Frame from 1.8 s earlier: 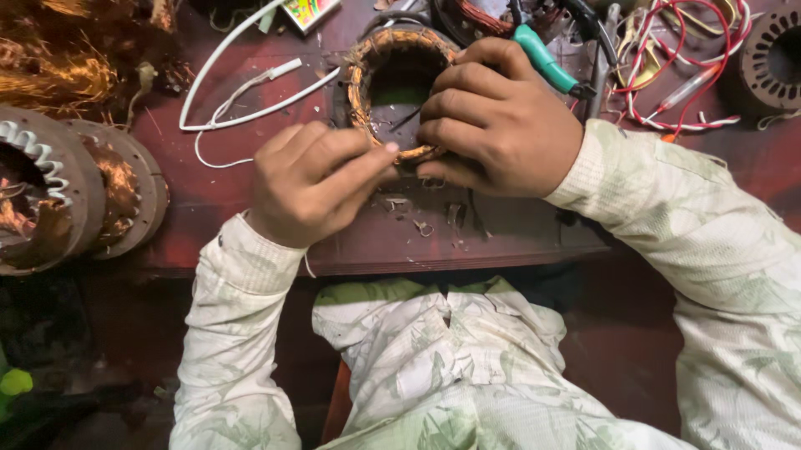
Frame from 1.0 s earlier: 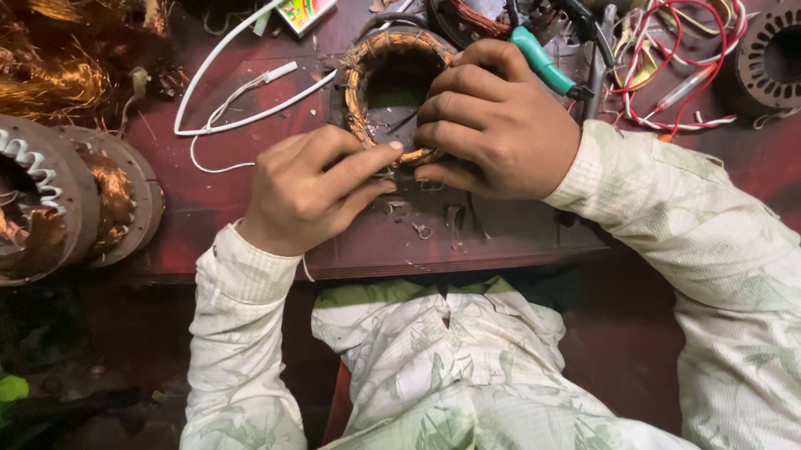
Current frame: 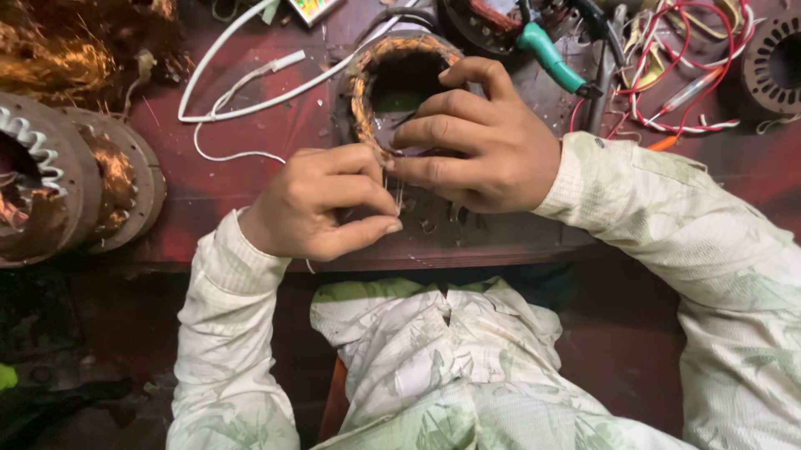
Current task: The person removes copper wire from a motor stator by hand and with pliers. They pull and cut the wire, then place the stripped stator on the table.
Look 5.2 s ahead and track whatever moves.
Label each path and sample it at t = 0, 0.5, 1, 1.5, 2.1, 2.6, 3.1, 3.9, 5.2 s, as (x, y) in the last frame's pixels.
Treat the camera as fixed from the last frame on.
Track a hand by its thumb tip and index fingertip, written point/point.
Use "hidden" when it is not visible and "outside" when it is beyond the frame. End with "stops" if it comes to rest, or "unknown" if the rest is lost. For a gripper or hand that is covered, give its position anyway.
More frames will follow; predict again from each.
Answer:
cutting pliers with green handle: (539, 44) (539, 44) (539, 44) (539, 44) (543, 45) (565, 29) (526, 98) (527, 73) (490, 145)
left hand: (392, 226)/(387, 212) (398, 188)/(382, 165) (372, 226)/(383, 215) (374, 199)/(374, 169) (408, 165)/(406, 153) (399, 162)/(400, 143) (398, 152)/(384, 142) (385, 147)/(373, 141) (396, 212)/(407, 210)
right hand: (418, 182)/(397, 167) (461, 208)/(464, 205) (435, 308)/(421, 291) (410, 205)/(401, 155) (515, 87)/(555, 26) (555, 57)/(583, 29) (527, 116)/(541, 86) (544, 95)/(516, 69) (527, 153)/(516, 122)

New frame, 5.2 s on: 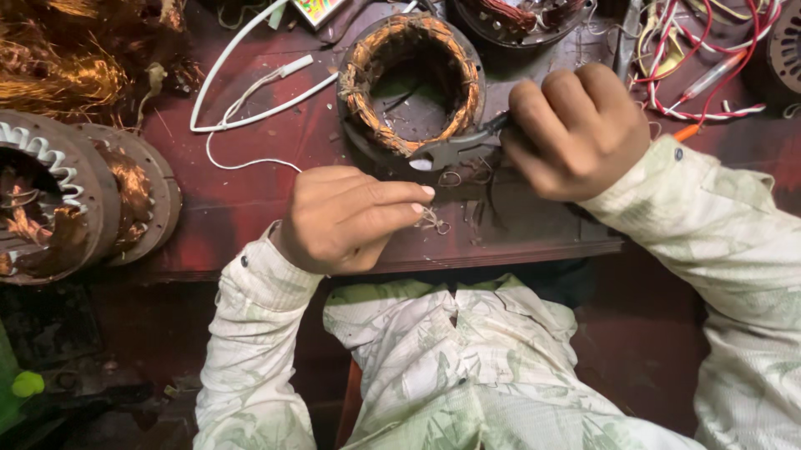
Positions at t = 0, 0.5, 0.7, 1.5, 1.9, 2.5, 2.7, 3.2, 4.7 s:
motor stator with copper winding: (411, 90) (412, 88) (416, 82) (415, 82) (411, 85) (422, 90) (424, 91) (455, 97) (461, 90)
cutting pliers with green handle: (498, 138) (546, 120) (543, 87) (517, 88) (473, 100) (505, 50) (548, 26) (555, 18) (554, 14)
left hand: (400, 209)/(411, 207) (405, 160)/(404, 137) (405, 149)/(412, 140) (389, 110)/(376, 106) (391, 142)/(378, 131) (331, 134)/(352, 118) (376, 132)/(384, 109) (450, 161)/(443, 136) (438, 168)/(429, 142)
right hand: (538, 146)/(527, 113) (548, 83)/(551, 69) (585, 84)/(558, 51) (535, 91)/(519, 28) (502, 100)/(503, 68) (537, 101)/(542, 69) (573, 82)/(576, 54) (595, 45)/(582, 26) (583, 54)/(568, 7)

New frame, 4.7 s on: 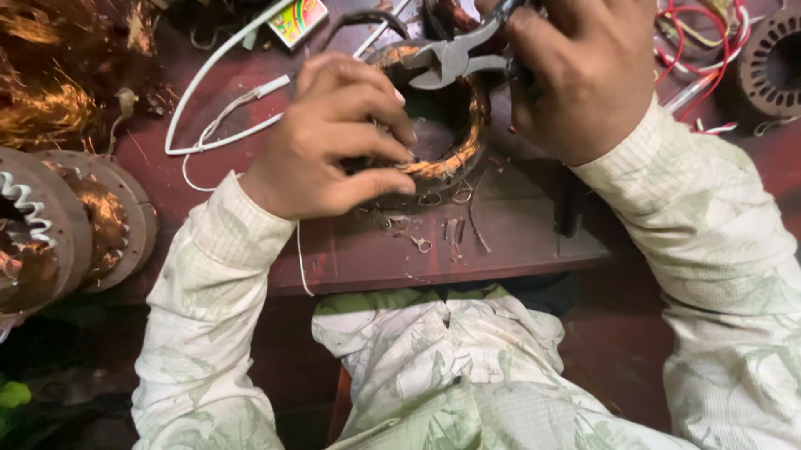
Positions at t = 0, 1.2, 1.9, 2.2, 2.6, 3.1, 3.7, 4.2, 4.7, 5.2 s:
motor stator with copper winding: (422, 115) (409, 118) (413, 121) (411, 115) (417, 115) (430, 124) (434, 120) (433, 120) (434, 122) (441, 129)
cutting pliers with green handle: (503, 45) (470, 121) (467, 131) (485, 93) (511, 41) (502, 64) (514, 160) (496, 167) (492, 156) (536, 32)
left hand: (407, 188)/(396, 164) (402, 176)/(373, 153) (395, 179)/(371, 155) (343, 108)/(328, 88) (381, 174)/(381, 146) (412, 176)/(403, 161) (405, 167)/(395, 157) (414, 164)/(394, 152) (408, 156)/(392, 150) (436, 200)/(444, 173)
right hand: (534, 79)/(515, 39) (506, 117)/(492, 90) (497, 146)/(497, 110) (530, 100)/(524, 78) (567, 68)/(542, 37) (559, 73)/(540, 61) (548, 158)/(545, 143) (513, 184)/(527, 159) (524, 165)/(529, 146) (589, 60)/(569, 36)

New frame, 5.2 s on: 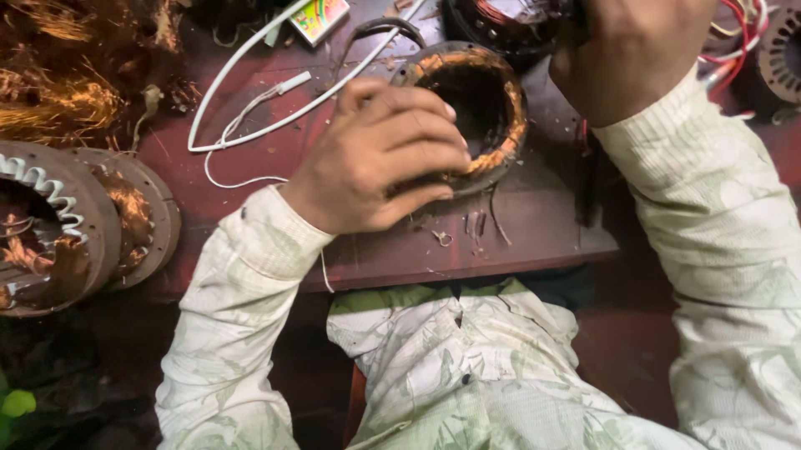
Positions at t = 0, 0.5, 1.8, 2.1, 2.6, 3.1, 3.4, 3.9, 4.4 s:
motor stator with copper winding: (458, 116) (459, 116) (450, 108) (439, 103) stops
cutting pliers with green handle: (557, 13) (562, 28) (552, 27) stops
left hand: (451, 191)/(461, 162) (448, 197)/(414, 171) (421, 199)/(418, 153) (447, 198)/(421, 160) (446, 196)/(414, 164) (440, 174)/(434, 161) (438, 142)/(418, 139) (436, 179)/(426, 170) (431, 177)/(425, 164)
right hand: (612, 42)/(593, 16) (600, 63)/(575, 20) (588, 68)/(567, 30) (584, 61)/(562, 30) (579, 64)/(567, 35) (585, 68)/(571, 37) (584, 68)/(569, 38) (581, 63)/(566, 36) (581, 63)/(562, 31)

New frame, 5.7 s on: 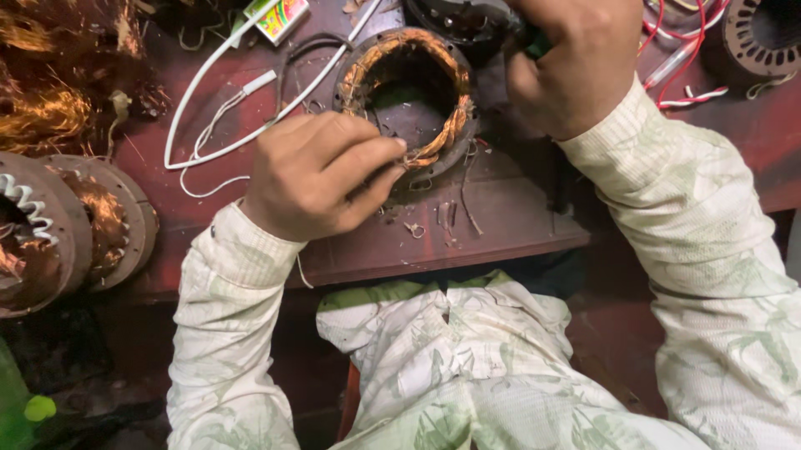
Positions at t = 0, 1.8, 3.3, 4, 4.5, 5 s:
motor stator with copper winding: (405, 104) (398, 121) (405, 117) (410, 124) (409, 128) (403, 127)
cutting pliers with green handle: (516, 22) hidden outside stops
left hand: (395, 169)/(392, 155) (431, 178)/(397, 154) (440, 193)/(419, 156) (440, 192)/(422, 162) (439, 195)/(420, 166) (431, 195)/(425, 180)

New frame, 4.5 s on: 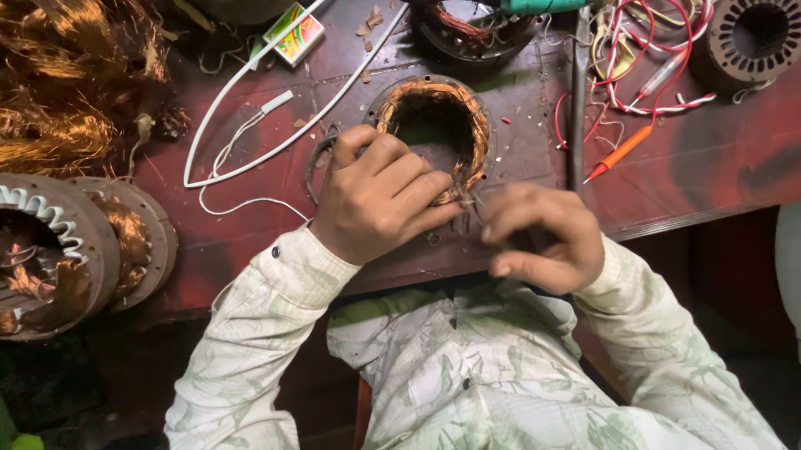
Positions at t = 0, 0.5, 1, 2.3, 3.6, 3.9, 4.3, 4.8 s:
motor stator with copper winding: (428, 143) (422, 142) (427, 131) (419, 144) (404, 142) stops
left hand: (457, 206)/(440, 179) (450, 207)/(446, 192) (458, 202)/(442, 181) (436, 210)/(447, 141) (448, 201)/(431, 177) (451, 213)/(432, 177) (452, 218)/(429, 177) (452, 225)/(427, 177)
right hand: (504, 257)/(511, 241) (529, 144)/(536, 132) (518, 80)/(516, 64) (451, 237)/(460, 198) (458, 204)/(472, 184) (461, 192)/(472, 182) (461, 216)/(482, 191) (476, 237)/(489, 222)

